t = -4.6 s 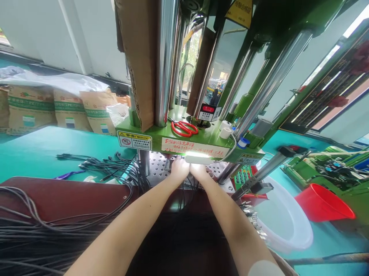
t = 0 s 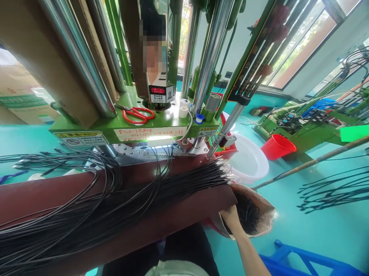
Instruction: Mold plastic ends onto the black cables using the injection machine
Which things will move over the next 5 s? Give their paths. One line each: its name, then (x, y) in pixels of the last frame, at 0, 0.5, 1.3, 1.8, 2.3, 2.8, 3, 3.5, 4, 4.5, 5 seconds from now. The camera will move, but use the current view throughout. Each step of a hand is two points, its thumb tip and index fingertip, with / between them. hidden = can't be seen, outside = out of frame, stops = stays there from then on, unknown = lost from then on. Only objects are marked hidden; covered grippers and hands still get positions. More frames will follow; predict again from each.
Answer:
small bunch of black cables: hidden hidden hidden hidden (201, 167) (210, 177) (209, 187) (209, 186) (212, 187) (215, 189) (216, 189)
right hand: (217, 204)/(218, 195) (217, 204)/(218, 197) (224, 209)/(222, 198) (229, 228)/(220, 216) (208, 162)/(208, 161) (225, 168)/(223, 165) (224, 178)/(222, 178) (222, 179)/(218, 174) (224, 182)/(224, 183) (222, 183)/(221, 185) (222, 183)/(221, 185)

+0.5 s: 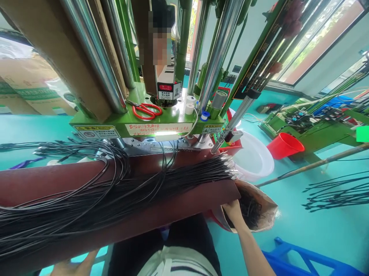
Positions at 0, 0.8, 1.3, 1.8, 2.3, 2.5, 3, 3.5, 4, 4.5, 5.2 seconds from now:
small bunch of black cables: hidden hidden hidden (206, 161) (215, 171) (214, 180) (214, 179) (216, 181) (219, 183) (220, 183) (233, 183)
left hand: (96, 242)/(81, 237) (193, 174)/(195, 165) (195, 165)/(194, 166) (196, 165)/(196, 166) (203, 178)/(197, 183) (200, 185)/(191, 196) (203, 181)/(196, 192) (201, 168)/(199, 170) (198, 165)/(197, 165) (205, 163)/(203, 165) (230, 191)/(225, 197)
right hand: (220, 197)/(222, 192) (227, 203)/(225, 193) (232, 220)/(223, 209) (213, 156)/(213, 156) (230, 162)/(229, 159) (230, 172)/(227, 172) (227, 173)/(223, 168) (228, 176)/(229, 178) (227, 177)/(225, 179) (226, 178)/(226, 179) (238, 175)/(222, 170)

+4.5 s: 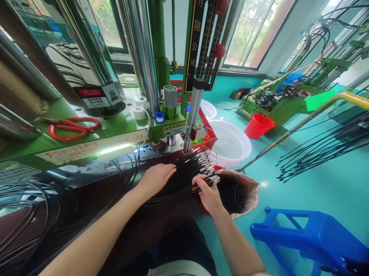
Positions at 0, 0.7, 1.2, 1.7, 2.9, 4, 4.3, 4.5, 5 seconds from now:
small bunch of black cables: (193, 186) (197, 189) (200, 175) (203, 173) (202, 173) (184, 195) (174, 205) (156, 192) (159, 191)
metal connector holder bar: hidden hidden hidden hidden hidden hidden hidden (157, 157) (161, 164)
left hand: (175, 169)/(175, 170) (194, 199)/(192, 206) (199, 178)/(195, 182) (200, 176)/(196, 178) (198, 176)/(191, 185) (191, 192)/(193, 198) (178, 191)/(181, 196) (164, 187)/(167, 192) (167, 188)/(167, 194)
right hand: (198, 178)/(197, 180) (198, 179)/(182, 177) (208, 167)/(203, 171) (219, 165)/(211, 169) (217, 160)/(220, 163) (167, 183)/(156, 178) (153, 191)/(144, 184) (155, 162)/(149, 159) (175, 172)/(173, 173)

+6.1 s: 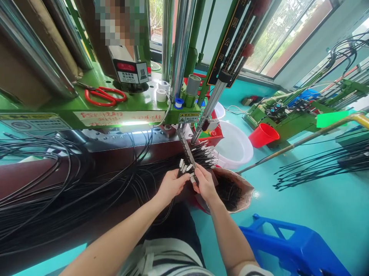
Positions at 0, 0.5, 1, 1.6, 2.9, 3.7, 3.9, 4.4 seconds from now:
small bunch of black cables: (184, 171) (182, 172) (178, 173) stops
metal connector holder bar: (189, 153) (184, 155) (185, 157) (181, 159) (184, 158) (182, 161) stops
right hand: (195, 168)/(190, 163) (192, 170)/(188, 163) (193, 170)/(189, 163) (190, 172)/(186, 165) stops

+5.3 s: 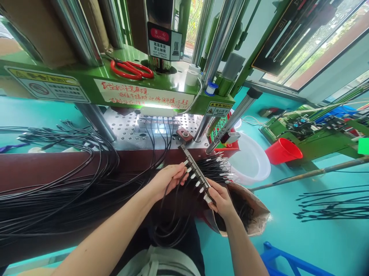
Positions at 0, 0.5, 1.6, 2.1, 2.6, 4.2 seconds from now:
small bunch of black cables: (160, 142) (160, 142) (157, 141) (159, 140) (160, 145) (170, 148)
small bunch of black cables: (186, 188) (183, 188) (174, 173) (178, 172) stops
metal connector holder bar: (197, 172) (194, 172) (168, 161) (174, 159) stops
left hand: (186, 163)/(174, 178) (185, 163)/(171, 177) (154, 137)/(151, 136) (167, 137)/(168, 136) (165, 138)/(167, 136) (169, 132)/(178, 134)
right hand: (208, 188)/(202, 178) (205, 190)/(199, 179) (184, 156)/(179, 155) unknown

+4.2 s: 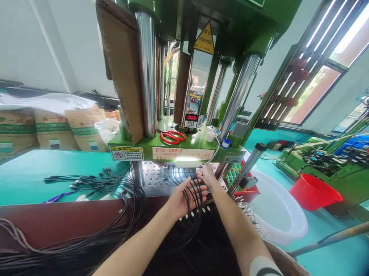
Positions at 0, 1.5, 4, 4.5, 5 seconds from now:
small bunch of black cables: (193, 195) (131, 193) hidden hidden hidden
small bunch of black cables: (199, 222) (199, 222) (190, 191) (189, 190) (194, 180)
metal connector holder bar: (195, 177) (194, 193) hidden hidden (180, 192)
left hand: (193, 179)/(200, 181) (125, 184)/(114, 190) (196, 177)/(197, 181) (196, 177)/(196, 181) (188, 169)/(188, 172)
right hand: (200, 160)/(197, 163) (210, 192)/(207, 189) unknown

